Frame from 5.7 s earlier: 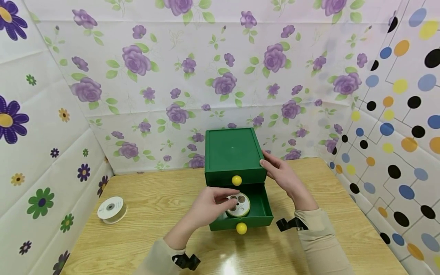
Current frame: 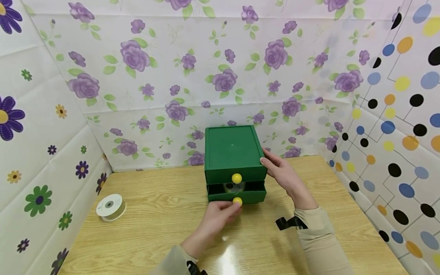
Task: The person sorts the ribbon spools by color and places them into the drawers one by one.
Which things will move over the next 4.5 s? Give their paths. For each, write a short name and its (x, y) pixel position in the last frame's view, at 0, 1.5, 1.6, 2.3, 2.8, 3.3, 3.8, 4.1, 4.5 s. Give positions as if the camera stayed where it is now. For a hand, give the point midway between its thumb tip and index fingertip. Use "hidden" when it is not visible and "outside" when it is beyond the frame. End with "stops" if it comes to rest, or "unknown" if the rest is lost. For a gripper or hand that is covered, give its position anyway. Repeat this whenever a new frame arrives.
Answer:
green middle drawer with yellow knob: (236, 196) (236, 188) stops
green bottom drawer with yellow knob: hidden (237, 199) (237, 199) (237, 199) (236, 199) (235, 199) (236, 200) (236, 205) (238, 213)
left hand: (237, 202) (233, 193) (232, 195) (234, 202) (234, 201) (234, 201) (234, 203) (235, 209) (238, 218)

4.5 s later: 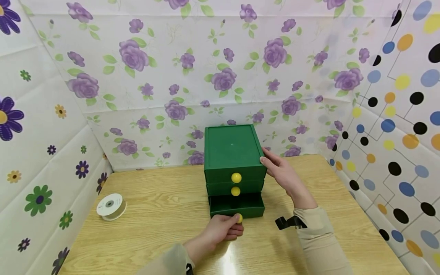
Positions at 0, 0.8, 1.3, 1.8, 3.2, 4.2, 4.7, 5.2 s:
green bottom drawer with yellow knob: (237, 212) (240, 225) (241, 229) stops
left hand: (238, 218) (240, 232) (241, 235) (241, 237) (211, 217) (151, 188) (129, 190) (121, 200)

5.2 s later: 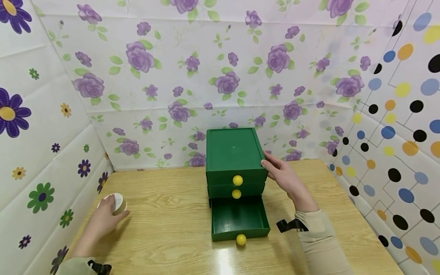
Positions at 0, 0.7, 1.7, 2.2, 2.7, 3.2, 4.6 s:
white spool of olive ribbon: (113, 204) (114, 204) (117, 206) (118, 207) (123, 209) (141, 208) (221, 214)
left hand: (122, 200) (115, 198) (119, 202) (120, 201) (126, 202) (145, 204) (221, 211)

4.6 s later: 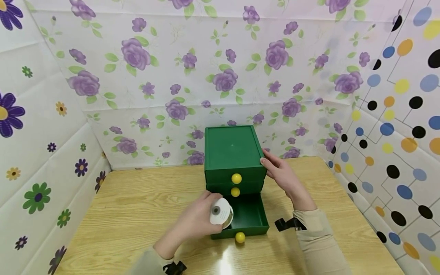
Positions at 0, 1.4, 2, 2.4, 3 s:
white spool of olive ribbon: (219, 212) (234, 212) stops
left hand: (220, 209) (236, 212) (233, 219) (237, 248) (240, 242)

